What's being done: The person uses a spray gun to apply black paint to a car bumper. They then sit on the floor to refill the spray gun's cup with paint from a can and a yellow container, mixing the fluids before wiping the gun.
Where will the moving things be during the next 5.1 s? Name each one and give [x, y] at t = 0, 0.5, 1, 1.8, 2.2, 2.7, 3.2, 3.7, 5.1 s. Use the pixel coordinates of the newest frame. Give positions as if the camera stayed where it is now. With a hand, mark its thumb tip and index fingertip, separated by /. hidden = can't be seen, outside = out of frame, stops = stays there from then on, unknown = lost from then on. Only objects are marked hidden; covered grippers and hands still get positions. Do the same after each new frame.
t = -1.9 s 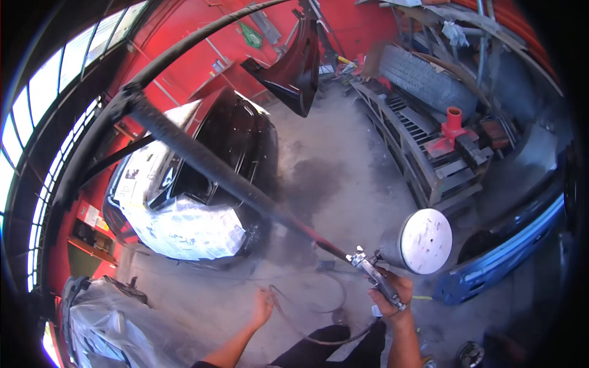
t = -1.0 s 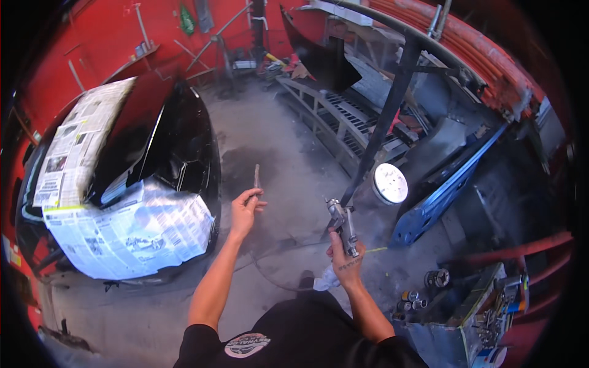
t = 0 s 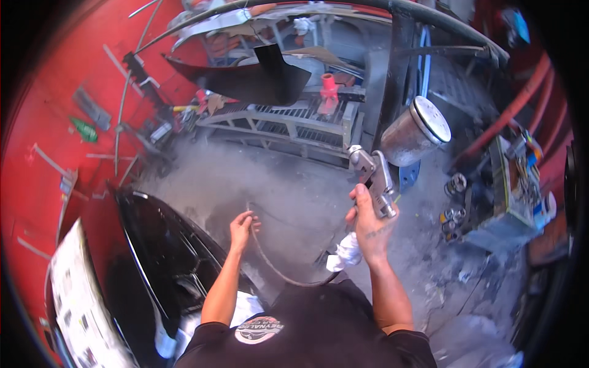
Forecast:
metal spray gun with cup: [372, 173] [337, 156] [340, 178] [329, 172] [309, 168] [270, 126] [264, 169] [216, 104] [173, 66]
air hose: [281, 275] [260, 255] [257, 258] [258, 263] [314, 255] [294, 241] [283, 238] [260, 218] [206, 158]
left hand: [250, 218]/[252, 213] [253, 199]/[258, 195] [251, 201]/[254, 190] [241, 201]/[243, 191] [279, 220]/[281, 209] [286, 204]/[290, 195] [276, 201]/[283, 194] [276, 190]/[283, 182] [215, 160]/[216, 155]
right hand: [360, 188]/[355, 193] [310, 167]/[309, 172] [325, 185]/[324, 193] [312, 181]/[311, 189] [313, 185]/[317, 173] [268, 150]/[269, 128] [265, 180]/[271, 176] [216, 132]/[226, 122] [169, 74]/[176, 78]

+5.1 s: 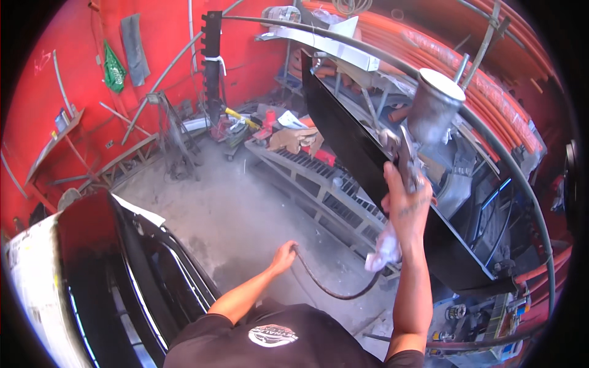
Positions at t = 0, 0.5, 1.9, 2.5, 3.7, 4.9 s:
metal spray gun with cup: [403, 155] [322, 21] [311, 67] [296, 76] [221, 68] [231, 47]
air hose: [331, 293] [353, 217] [264, 177] [263, 151] [233, 129] [211, 118]
left hand: [294, 251]/[296, 243] [296, 226]/[297, 219] [275, 180]/[280, 176] [277, 175]/[282, 172] [265, 163]/[268, 166] [248, 163]/[251, 163]
right hand: [389, 164]/[390, 179] [315, 29]/[324, 43] [296, 74]/[305, 85] [276, 76]/[304, 87] [222, 69]/[231, 73] [233, 53]/[232, 50]

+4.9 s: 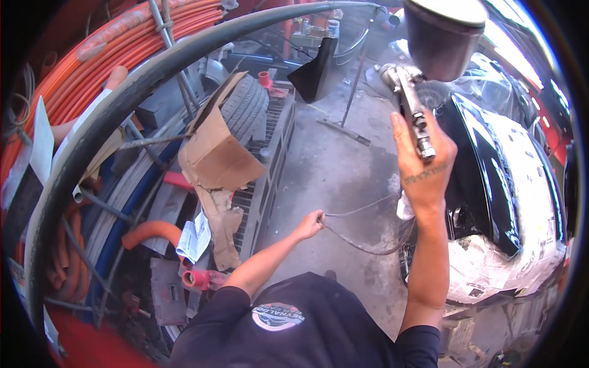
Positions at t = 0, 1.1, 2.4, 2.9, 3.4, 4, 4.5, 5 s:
metal spray gun with cup: [410, 103] [336, 172] [276, 140] [315, 163] [328, 172] [344, 144] [331, 167] [365, 128]
air hose: [366, 250] [298, 276] [310, 268] [306, 279] [304, 262] [310, 227] [316, 231] [329, 214]
left hand: [322, 224]/[321, 221] [280, 244]/[287, 241] [324, 250]/[329, 245] [303, 260]/[307, 255] [293, 250]/[297, 246] [287, 237]/[289, 234] stops
right hand: [394, 122]/[405, 109] [328, 180]/[332, 184] [281, 160]/[278, 141] [312, 173]/[315, 167] [317, 179]/[323, 173] [336, 143]/[334, 143] [323, 170]/[324, 161] [358, 128]/[354, 132]

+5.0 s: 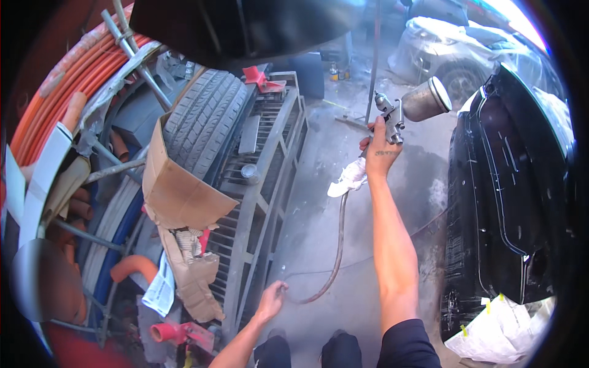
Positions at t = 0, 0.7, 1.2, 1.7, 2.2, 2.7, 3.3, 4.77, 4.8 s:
metal spray gun with cup: [391, 118] [359, 155] [356, 123] [386, 84] [366, 120] [387, 72] [395, 57] [412, 73] [414, 68]
air hose: [331, 278] [336, 273] [346, 219] [356, 174] [367, 196] [379, 166] [372, 141] [424, 189] [429, 186]
left hand: [282, 295]/[286, 288] [289, 253]/[296, 243] [294, 219]/[299, 212] [307, 203]/[305, 196] [312, 217]/[311, 211] [331, 201]/[328, 191] [341, 189]/[332, 181] [359, 226]/[354, 221] [364, 224]/[358, 219]
right hand: [379, 120]/[371, 128] [354, 165]/[350, 162] [355, 129]/[348, 127] [380, 84]/[375, 83] [366, 128]/[358, 115] [383, 77]/[378, 77] [389, 56]/[382, 59] [415, 81]/[410, 83] [416, 75]/[413, 78]

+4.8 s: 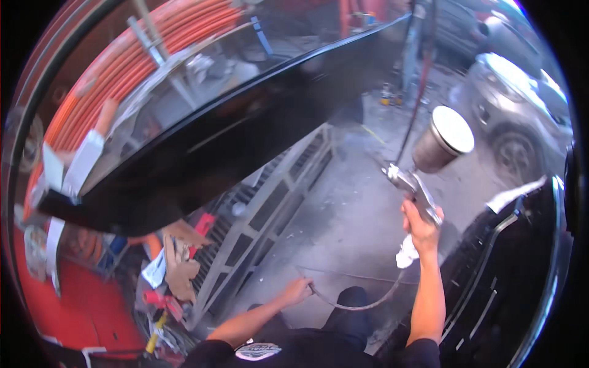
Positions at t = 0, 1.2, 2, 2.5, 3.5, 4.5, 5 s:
metal spray gun with cup: [414, 189] [411, 248] [440, 233] [489, 85] [346, 330] [483, 29] outside
air hose: [361, 308] [354, 354] [367, 354] [440, 283] [351, 358] [478, 275] [494, 229]
left hand: [312, 292]/[312, 285] [312, 305]/[312, 295] [321, 309]/[318, 299] [356, 290]/[355, 276] [322, 306]/[323, 297] [384, 284]/[384, 267] [398, 269]/[397, 254]
right hand: [406, 204]/[405, 202] [391, 277]/[399, 263] [421, 261]/[421, 256] [484, 92]/[484, 106] [313, 367]/[330, 341] [480, 40]/[486, 57] outside/[473, 7]

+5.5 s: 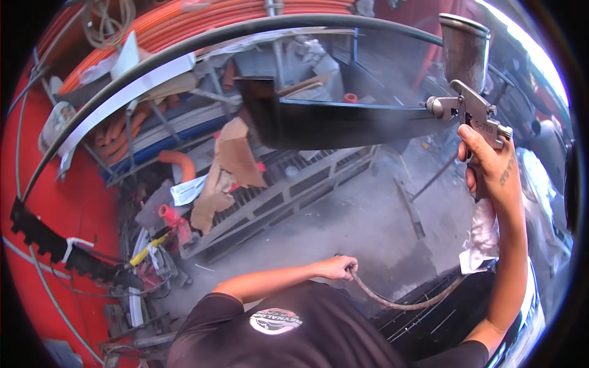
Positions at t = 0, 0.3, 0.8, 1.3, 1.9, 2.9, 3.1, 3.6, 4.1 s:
metal spray gun with cup: [471, 112] [307, 66] [298, 244] [443, 247] [505, 221] [508, 150] [522, 140] [481, 156] [518, 140]
air hose: [405, 306] [355, 309] [311, 294] [356, 285] [417, 244] [457, 220] [471, 207] [450, 228] [472, 201]
left hand: [351, 279]/[352, 270] [323, 281]/[324, 272] [292, 257]/[296, 251] [340, 229]/[342, 224] [397, 201]/[400, 196] [420, 198]/[419, 197] [423, 193]/[421, 192] [414, 199]/[412, 198] [421, 191]/[418, 189]
right hand: [463, 122]/[463, 143] [266, 130]/[292, 127] [290, 269]/[301, 238] [430, 250]/[432, 247] [501, 220]/[494, 217] [506, 152]/[500, 153] [522, 141]/[515, 138] [481, 155]/[475, 158] [517, 140]/[511, 138]

